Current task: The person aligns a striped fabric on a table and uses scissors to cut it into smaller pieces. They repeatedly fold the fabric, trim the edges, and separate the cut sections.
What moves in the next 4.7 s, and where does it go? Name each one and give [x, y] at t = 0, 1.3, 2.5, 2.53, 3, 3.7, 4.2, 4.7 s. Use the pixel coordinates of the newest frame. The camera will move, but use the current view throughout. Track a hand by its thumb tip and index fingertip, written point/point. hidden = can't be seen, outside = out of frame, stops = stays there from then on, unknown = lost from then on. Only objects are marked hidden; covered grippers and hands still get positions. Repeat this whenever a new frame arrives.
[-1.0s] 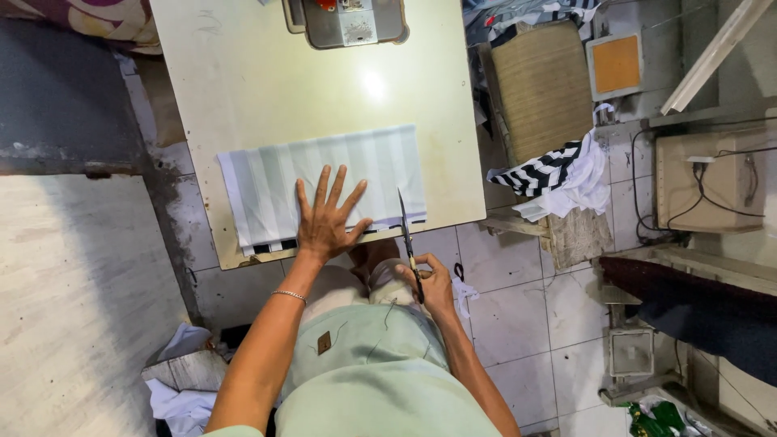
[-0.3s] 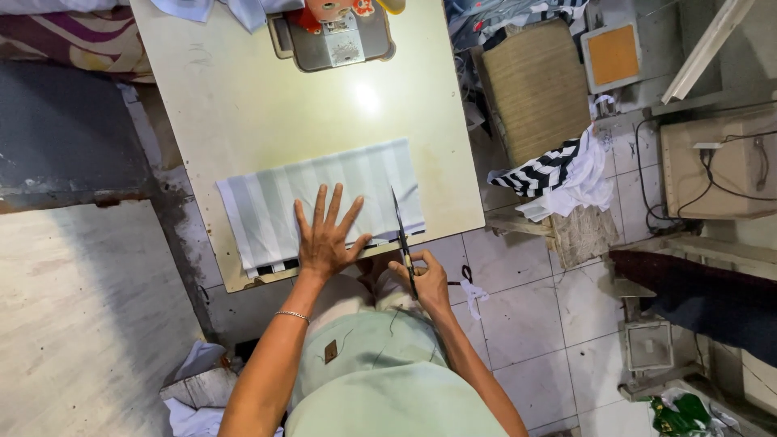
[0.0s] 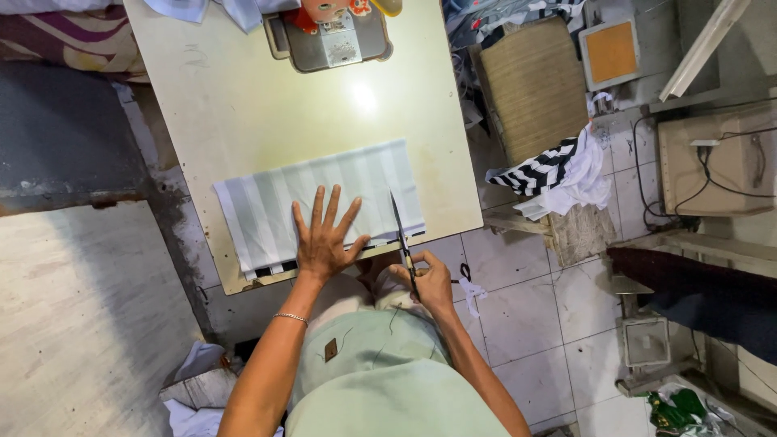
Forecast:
black-handled scissors: [403, 243] [393, 212] [392, 198] [392, 198] [392, 198] [447, 179] [431, 166] [454, 194]
white and navy fabric strip: hidden hidden [400, 174] [400, 174] [400, 174] [403, 179] [393, 235] [425, 305]
left hand: [371, 236]/[360, 200] [370, 235]/[360, 198] [370, 233]/[360, 197] [370, 233]/[360, 197] [370, 235]/[360, 198] [416, 213]/[411, 211] [395, 173]/[391, 181] [439, 327]/[415, 293]
right hand: [391, 270]/[406, 266] [377, 232]/[398, 233] [375, 222]/[397, 222] [375, 223]/[397, 223] [376, 221]/[395, 223] [429, 213]/[455, 196] [426, 190]/[431, 175] [447, 283]/[459, 230]

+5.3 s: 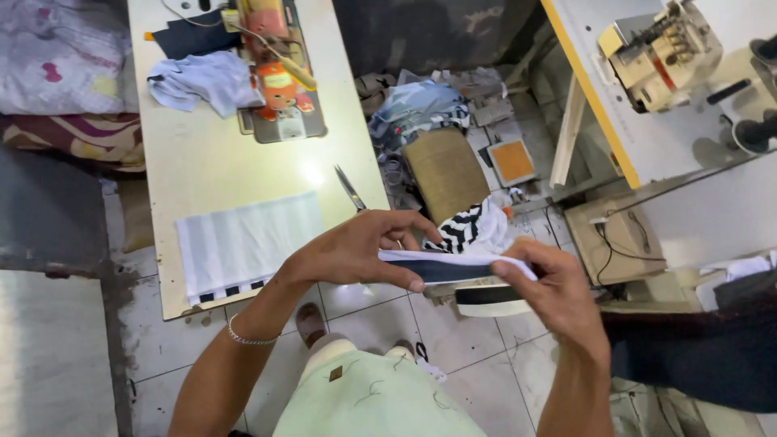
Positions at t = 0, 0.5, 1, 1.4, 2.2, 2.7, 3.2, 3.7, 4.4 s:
white and navy fabric strip: [452, 266] [504, 286] [510, 281] [501, 271] [507, 271] [525, 274] [532, 252] [501, 227] [511, 234]
left hand: [424, 286]/[437, 238] [459, 312]/[460, 274] [423, 267]/[426, 251] [416, 258]/[405, 264] [505, 272]/[521, 240] [515, 292]/[505, 286] [541, 271]/[536, 265] [522, 189]/[516, 168] [561, 208]/[540, 175]
right hand: [492, 266]/[495, 273] [616, 276]/[584, 302] [617, 289]/[597, 290] [598, 268]/[589, 286] [528, 271]/[531, 258] [536, 262]/[538, 250] [557, 228]/[548, 204] [499, 247]/[490, 253] [496, 276]/[490, 255]

